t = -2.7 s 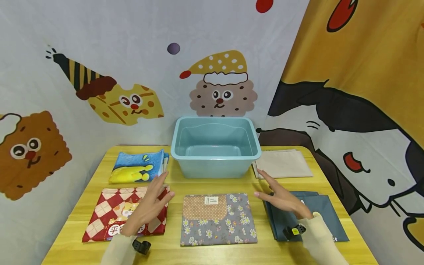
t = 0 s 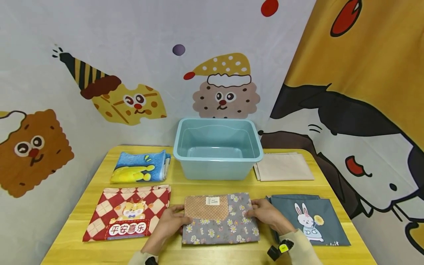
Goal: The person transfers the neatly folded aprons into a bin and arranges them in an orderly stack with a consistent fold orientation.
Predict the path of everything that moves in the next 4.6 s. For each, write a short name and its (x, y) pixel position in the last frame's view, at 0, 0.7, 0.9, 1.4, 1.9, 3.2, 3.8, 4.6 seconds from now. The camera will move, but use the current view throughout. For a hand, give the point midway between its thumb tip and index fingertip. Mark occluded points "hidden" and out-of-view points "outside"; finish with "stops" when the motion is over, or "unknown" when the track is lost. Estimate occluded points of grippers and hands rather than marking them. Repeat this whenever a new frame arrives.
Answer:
gray floral apron: (219, 219) (217, 213) (217, 210) (218, 204) (218, 197) (217, 168) (216, 150) (217, 137)
left hand: (189, 215) (187, 206) (186, 202) (186, 196) (185, 189) (182, 159) (182, 140) (186, 126)
right hand: (247, 210) (246, 202) (248, 200) (252, 192) (253, 186) (251, 157) (249, 140) (248, 128)

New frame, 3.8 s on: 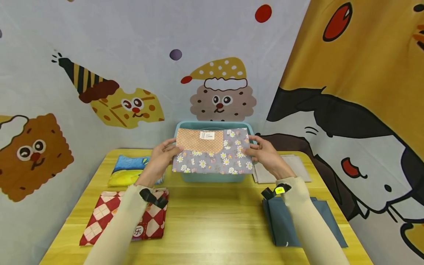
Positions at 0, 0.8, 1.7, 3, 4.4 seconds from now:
gray floral apron: (213, 152) (214, 139) (211, 154) stops
left hand: (179, 142) (184, 129) (188, 131) (210, 164) (248, 204)
right hand: (246, 142) (245, 130) (241, 132) (264, 155) (294, 181)

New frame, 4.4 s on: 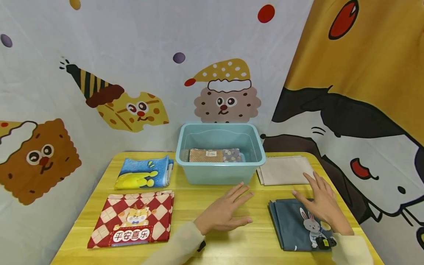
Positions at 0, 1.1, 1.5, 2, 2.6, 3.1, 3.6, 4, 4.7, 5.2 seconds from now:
dark blue rabbit apron: (311, 225) (312, 224) (311, 224) (305, 223) (297, 221) (290, 220) (282, 219) (275, 217) (264, 216) (253, 214)
left hand: (255, 206) (287, 233) (290, 239) (283, 237) unknown
right hand: (301, 183) (308, 208) (308, 211) (304, 212) (297, 210) (288, 209) (280, 207) (274, 206) (264, 204) (253, 202)

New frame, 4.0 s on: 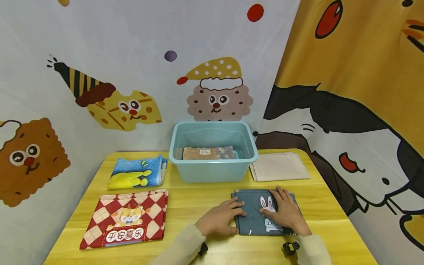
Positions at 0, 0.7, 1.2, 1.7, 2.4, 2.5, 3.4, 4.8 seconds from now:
dark blue rabbit apron: (268, 212) (257, 211) (247, 210) (237, 210) (225, 212) stops
left hand: (244, 225) (233, 225) (223, 225) (212, 224) (199, 227) (197, 226) (195, 203) (195, 207)
right hand: (267, 201) (257, 200) (247, 198) (237, 198) (224, 200) (224, 200) (239, 196) (251, 210)

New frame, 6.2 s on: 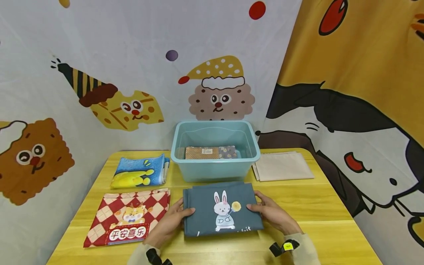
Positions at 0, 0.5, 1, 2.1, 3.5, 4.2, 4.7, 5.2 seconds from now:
dark blue rabbit apron: (221, 210) (218, 205) (217, 199) (216, 168) (212, 140) (212, 154) stops
left hand: (194, 202) (191, 196) (188, 189) (182, 158) (185, 130) (179, 125) (194, 133) (216, 148)
right hand: (248, 199) (247, 196) (251, 187) (251, 158) (245, 129) (248, 129) (250, 133) (257, 135)

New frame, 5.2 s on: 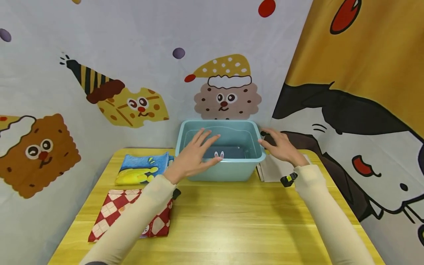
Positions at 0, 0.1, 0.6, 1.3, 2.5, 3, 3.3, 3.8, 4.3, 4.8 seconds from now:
beige folded apron: (286, 168) (286, 168) (286, 168) (286, 168) (286, 168) (285, 167) (285, 169) (284, 171) (284, 178) (285, 183)
left hand: (221, 148) (226, 151) (244, 164) (269, 184) (275, 192) (275, 191) (275, 193) (275, 196) (273, 203) (274, 209)
right hand: (263, 135) (265, 136) (274, 142) (283, 146) (288, 161) (290, 165) (289, 166) (290, 169) (291, 175) (291, 182)

